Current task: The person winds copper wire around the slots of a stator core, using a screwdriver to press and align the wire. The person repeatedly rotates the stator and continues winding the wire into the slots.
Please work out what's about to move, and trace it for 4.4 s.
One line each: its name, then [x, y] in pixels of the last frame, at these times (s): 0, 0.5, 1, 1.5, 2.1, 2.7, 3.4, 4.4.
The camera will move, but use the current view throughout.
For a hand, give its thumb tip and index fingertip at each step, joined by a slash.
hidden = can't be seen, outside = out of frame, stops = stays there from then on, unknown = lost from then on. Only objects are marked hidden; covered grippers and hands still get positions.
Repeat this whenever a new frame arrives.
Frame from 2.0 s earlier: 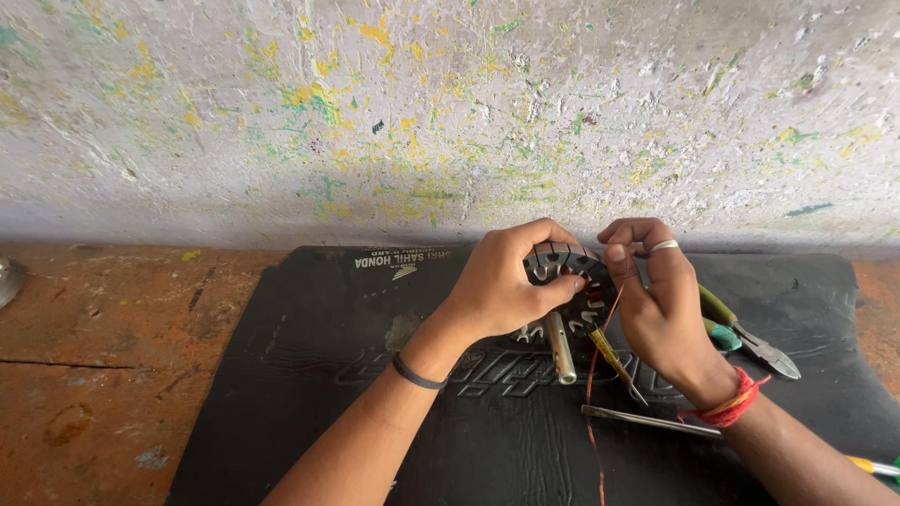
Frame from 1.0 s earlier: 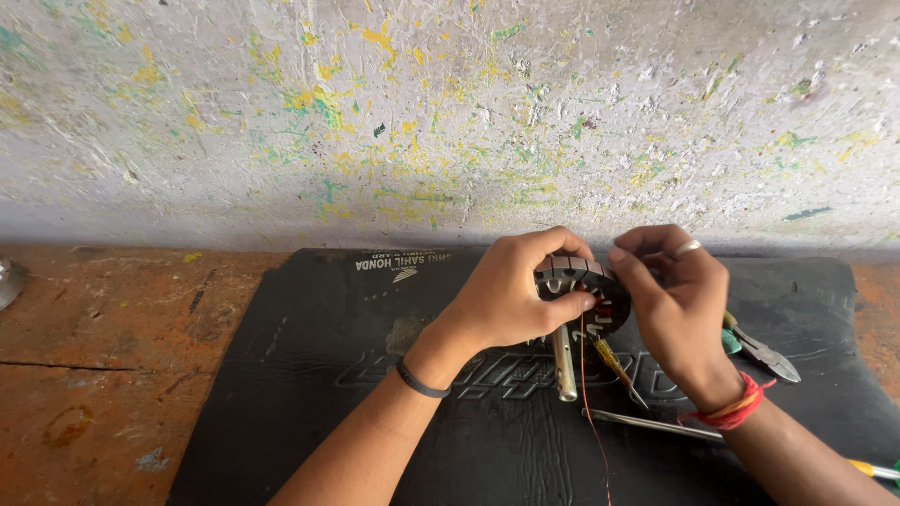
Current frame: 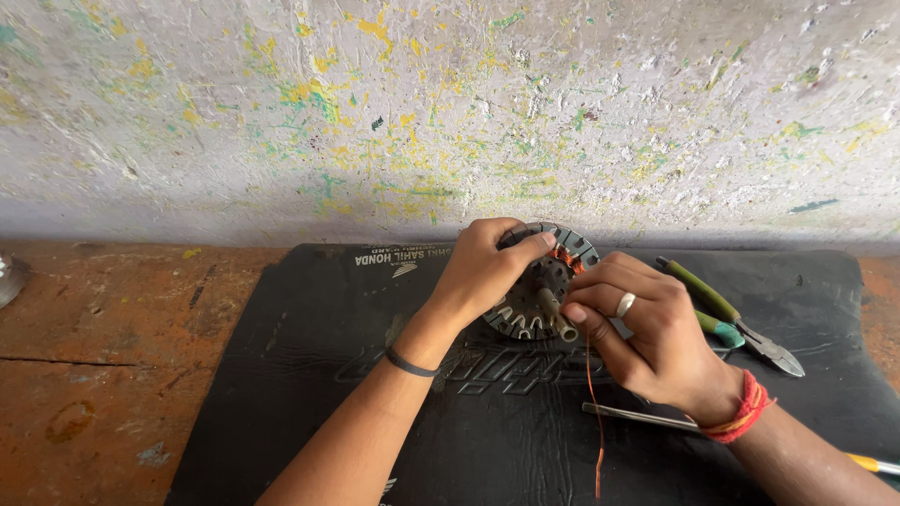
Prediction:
round slotted stator core with shaft: [541, 284] [542, 281] [539, 282] [546, 284] [558, 289] [554, 288] [544, 288] [510, 303]
thin copper wire: [589, 377] [541, 381] [518, 375] [536, 379] [540, 381] [534, 386] [522, 389] [475, 424]
small yellow-handled screwdriver: [612, 357] [612, 357] [612, 357] [626, 302] [665, 236] [649, 268] [659, 250] [616, 301]
left hand: [548, 238]/[537, 258] [554, 245]/[554, 221] [546, 248]/[550, 227] [546, 256]/[559, 230] [565, 273]/[578, 236] [571, 266]/[581, 237] [544, 246]/[550, 232] [548, 248]/[573, 239]
right hand: [571, 310]/[573, 306] [542, 431]/[541, 421] [665, 246]/[658, 239] [609, 293]/[632, 293] [641, 245]/[665, 228] [612, 267]/[608, 258] [635, 245]/[628, 240] [585, 305]/[585, 282]

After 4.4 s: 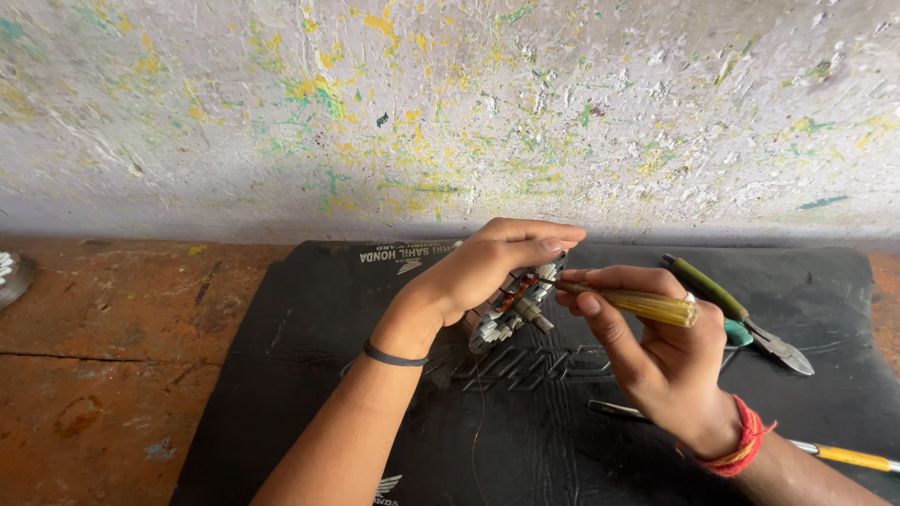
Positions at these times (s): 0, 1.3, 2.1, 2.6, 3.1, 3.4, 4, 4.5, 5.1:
round slotted stator core with shaft: [516, 301] [511, 299] [497, 279] [497, 282] [535, 285] [553, 288] [541, 267] [545, 261] [560, 269]
thin copper wire: [480, 422] [480, 425] [473, 420] [473, 427] [490, 373] [504, 399] [511, 359] [563, 362] [625, 342]
small yellow-handled screwdriver: [623, 299] [638, 336] [645, 373] [633, 361] [622, 349] stops
left hand: [554, 246]/[579, 238] [554, 251]/[573, 254] [497, 243]/[508, 212] [498, 244]/[504, 212] [504, 251]/[506, 229] [537, 256]/[534, 234] [534, 230]/[539, 211] [553, 246]/[559, 213] [574, 268]/[584, 234]
right hand: [592, 303]/[591, 281] [601, 304]/[601, 299] [570, 299]/[593, 299] [521, 332]/[513, 282] [572, 273]/[567, 259] [616, 242]/[592, 260] [569, 292]/[549, 260] [578, 291]/[577, 273] [622, 236]/[632, 226]

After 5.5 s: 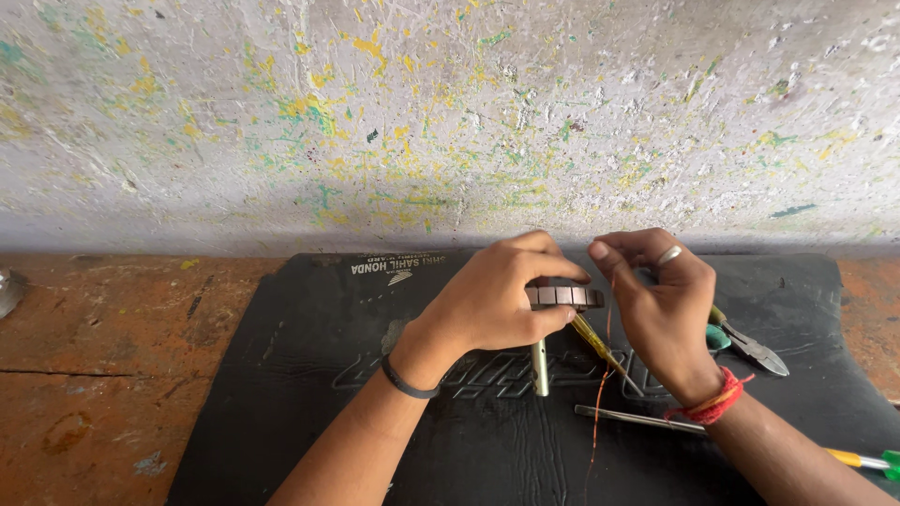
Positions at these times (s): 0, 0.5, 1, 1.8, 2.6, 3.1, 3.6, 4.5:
round slotted stator core with shaft: [554, 298] [540, 276] [537, 276] [523, 272] [518, 266] [524, 270] [532, 271] [550, 274]
thin copper wire: [605, 374] [606, 397] [606, 393] [560, 424] [492, 394] [485, 368] [545, 374] [591, 364]
left hand: [567, 318]/[581, 283] [550, 276]/[547, 244] [545, 280]/[542, 250] [520, 249]/[535, 226] [509, 238]/[525, 216] [521, 250]/[540, 229] [515, 247]/[551, 231] [531, 275]/[574, 272]
right hand: [598, 249]/[602, 245] [566, 281]/[566, 265] [564, 282]/[565, 264] [524, 350]/[523, 336] outside [545, 316]/[528, 286] [559, 298]/[558, 284] [601, 250]/[598, 244]

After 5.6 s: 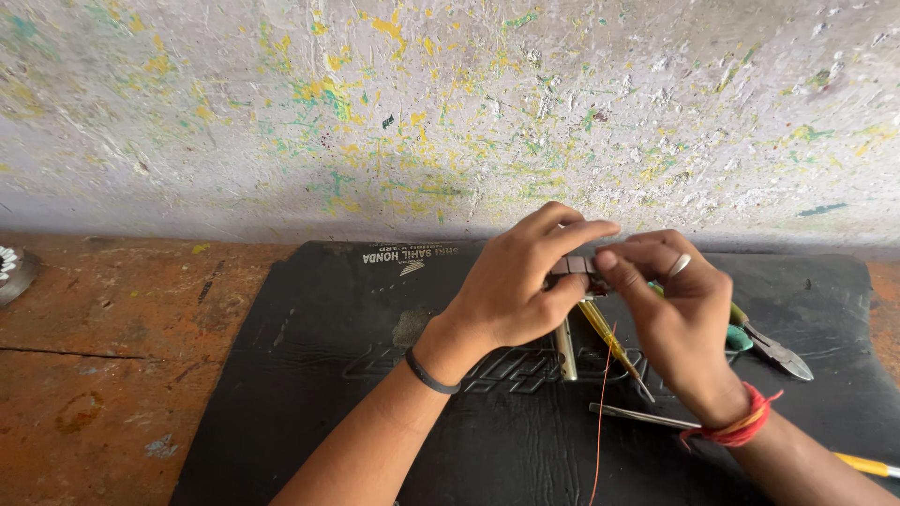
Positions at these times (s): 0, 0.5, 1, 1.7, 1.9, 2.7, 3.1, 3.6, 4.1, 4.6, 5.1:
round slotted stator core with shaft: [572, 275] [561, 266] [555, 268] [549, 264] [547, 262] [533, 254] [529, 255] [531, 254] [537, 259] [560, 273] [568, 280]
thin copper wire: [605, 377] [590, 369] [581, 366] [575, 394] [565, 403] [521, 351] [520, 370] [563, 395] [572, 368] [631, 344] [604, 356]
left hand: [579, 282]/[609, 229] [558, 255]/[574, 233] [555, 249]/[562, 228] [546, 241]/[555, 222] [538, 225]/[561, 198] [516, 213]/[534, 184] [512, 216]/[527, 194] [523, 223]/[537, 197] [549, 245]/[548, 204] [574, 272]/[580, 235] [567, 269]/[590, 249]
right hand: [604, 262]/[603, 252] [586, 282]/[591, 268] [573, 287]/[571, 268] [564, 303]/[564, 294] [563, 314]/[565, 307] [507, 468]/[515, 460] outside [574, 309]/[554, 281] [570, 285]/[568, 270] [624, 239]/[632, 229] [610, 219]/[614, 216]

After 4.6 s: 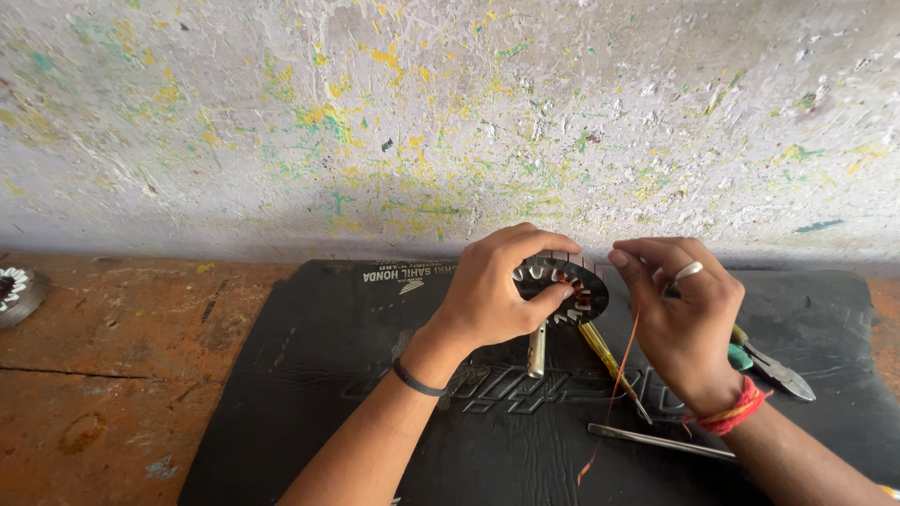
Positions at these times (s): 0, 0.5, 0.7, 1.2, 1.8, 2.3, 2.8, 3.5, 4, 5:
round slotted stator core with shaft: [554, 288] [562, 295] [562, 291] [552, 293] [552, 285] [547, 285] [546, 281] [532, 271] [530, 271] [505, 264]
thin copper wire: [624, 358] [600, 370] [627, 343] [600, 358] [598, 385] [595, 389] [581, 399] [523, 375] [513, 416] [491, 403]
left hand: [567, 287]/[573, 252] [560, 284]/[582, 265] [561, 282]/[579, 244] [555, 280]/[580, 250] [549, 266]/[555, 248] [545, 267]/[561, 251] [540, 261]/[541, 253] [518, 234]/[521, 219] [519, 234]/[522, 224] [486, 219]/[493, 226]
right hand: [616, 255]/[624, 245] [604, 235]/[607, 231] [616, 250]/[618, 247] [574, 286]/[572, 261] [576, 298]/[587, 288] [564, 298]/[567, 284] [553, 316]/[556, 303] outside/[512, 505] outside [584, 328]/[600, 318]

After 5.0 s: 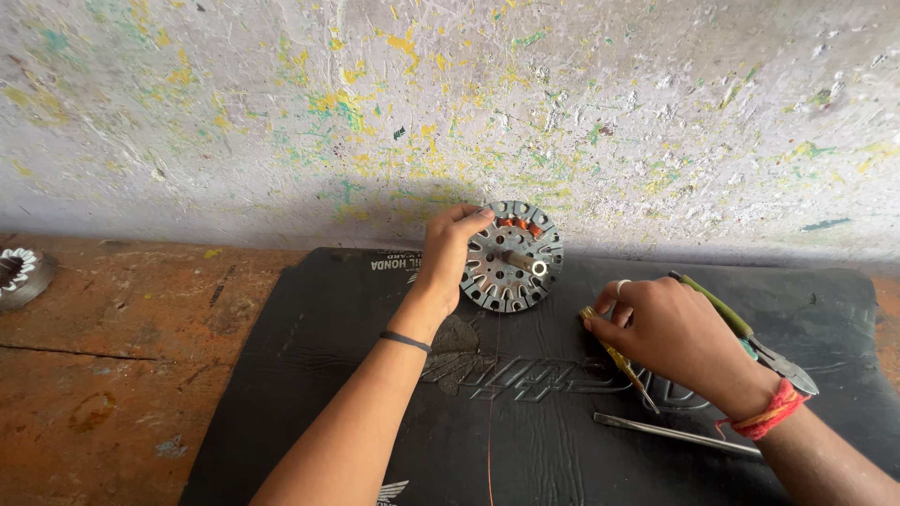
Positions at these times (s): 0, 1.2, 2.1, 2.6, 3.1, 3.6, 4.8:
round slotted stator core with shaft: [508, 257] [539, 277] [562, 280] [572, 290] [567, 282] [557, 272] [544, 274]
thin copper wire: [492, 394] [494, 391] [697, 397] [702, 396] [686, 401] [679, 391] [627, 421]
left hand: [490, 212]/[496, 220] [544, 237]/[547, 249] [584, 292]/[578, 266] [592, 307]/[613, 268] [585, 300]/[574, 269] [574, 278]/[568, 228] [543, 261]/[544, 244]
right hand: [585, 320]/[601, 312] [567, 300]/[533, 274] [608, 260]/[614, 249] [613, 253]/[599, 258] [618, 256]/[616, 248] [614, 263]/[611, 251] [564, 315]/[562, 302]

